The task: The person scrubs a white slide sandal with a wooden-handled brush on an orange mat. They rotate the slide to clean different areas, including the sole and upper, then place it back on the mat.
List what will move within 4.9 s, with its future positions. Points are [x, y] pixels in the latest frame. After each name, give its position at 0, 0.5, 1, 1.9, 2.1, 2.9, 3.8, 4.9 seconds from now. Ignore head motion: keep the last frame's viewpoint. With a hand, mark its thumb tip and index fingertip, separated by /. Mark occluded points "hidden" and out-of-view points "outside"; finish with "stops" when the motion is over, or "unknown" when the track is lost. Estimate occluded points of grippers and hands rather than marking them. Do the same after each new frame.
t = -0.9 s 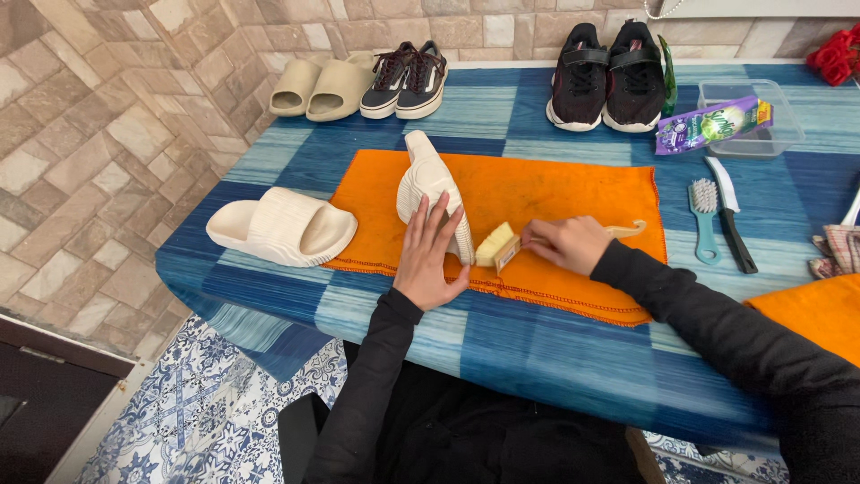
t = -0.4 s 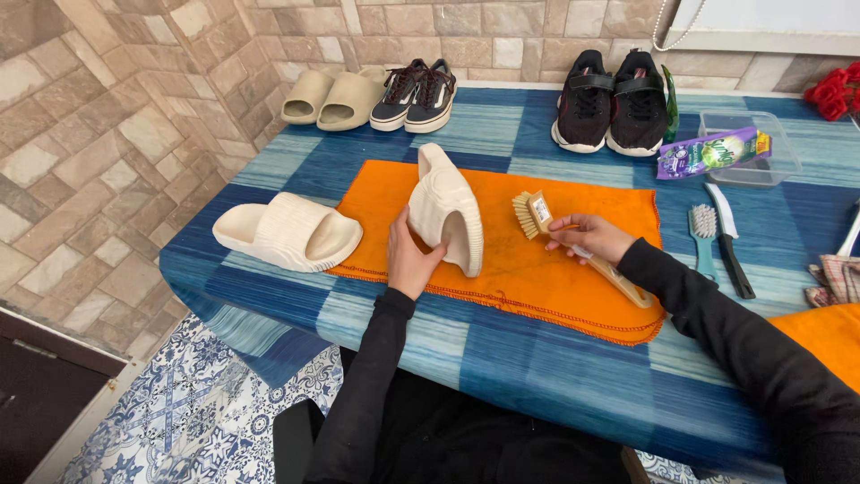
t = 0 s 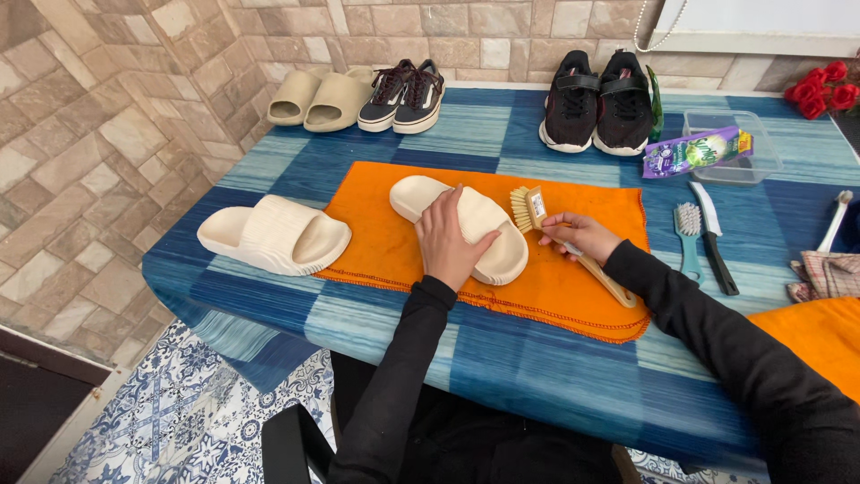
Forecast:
white slide sandal: [460, 229] [463, 231] [438, 229] [437, 216] [452, 221] [478, 235] [461, 223] [450, 226]
wooden-handled scrub brush: [570, 246] [572, 247] [571, 245] [571, 247] [570, 246] [570, 248] [560, 245] [600, 178]
left hand: [494, 234]/[457, 187] [457, 246]/[447, 234] [452, 235]/[440, 236] [433, 249]/[375, 224] [454, 266]/[396, 228] [482, 273]/[440, 247] [438, 223]/[429, 233] [422, 218]/[414, 211]
right hand: [545, 231]/[543, 226] [546, 231]/[539, 227] [549, 227]/[540, 222] [548, 230]/[536, 225] [547, 231]/[536, 224] [545, 233]/[534, 226] [551, 242]/[529, 222] [580, 188]/[578, 190]

